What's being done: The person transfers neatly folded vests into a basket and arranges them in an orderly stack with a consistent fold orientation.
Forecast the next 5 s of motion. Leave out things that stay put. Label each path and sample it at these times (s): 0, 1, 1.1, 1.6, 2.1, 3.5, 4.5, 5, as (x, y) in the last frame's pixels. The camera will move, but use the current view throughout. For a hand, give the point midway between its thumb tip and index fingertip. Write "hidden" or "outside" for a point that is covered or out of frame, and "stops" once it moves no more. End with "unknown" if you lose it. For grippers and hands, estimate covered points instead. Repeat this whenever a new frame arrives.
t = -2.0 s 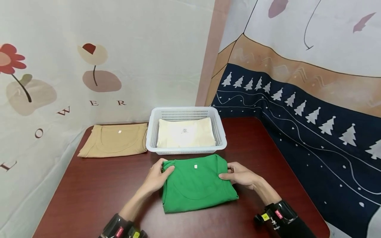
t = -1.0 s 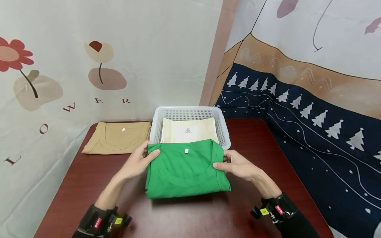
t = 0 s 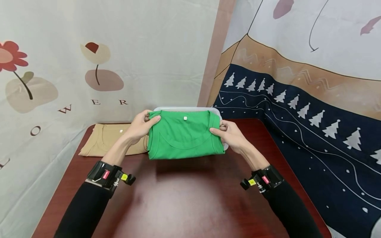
left hand: (159, 118) (164, 111) (165, 112) (167, 113) (168, 117) (164, 120) (169, 118) (158, 121)
right hand: (213, 130) (211, 122) (212, 123) (210, 126) (210, 128) (210, 131) (204, 117) (199, 119)

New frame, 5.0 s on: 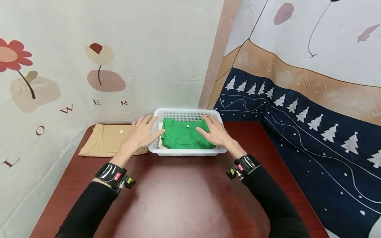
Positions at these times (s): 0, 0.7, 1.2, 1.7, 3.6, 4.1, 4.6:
left hand: (160, 122) (125, 129) (106, 131) (96, 133) (88, 147) (86, 148) (84, 148)
right hand: (201, 121) (170, 126) (141, 131) (117, 138) unknown

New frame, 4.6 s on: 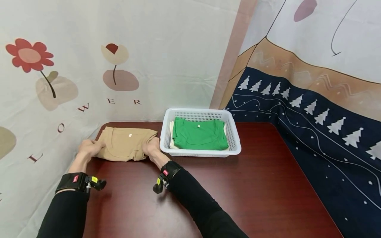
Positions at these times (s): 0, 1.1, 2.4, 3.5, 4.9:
folded tan vest: (126, 143) (119, 131) (172, 118) (199, 126) (199, 132)
left hand: (98, 145) (89, 126) (146, 110) (174, 125) (174, 132)
right hand: (145, 144) (140, 130) (197, 118) (223, 123) (224, 133)

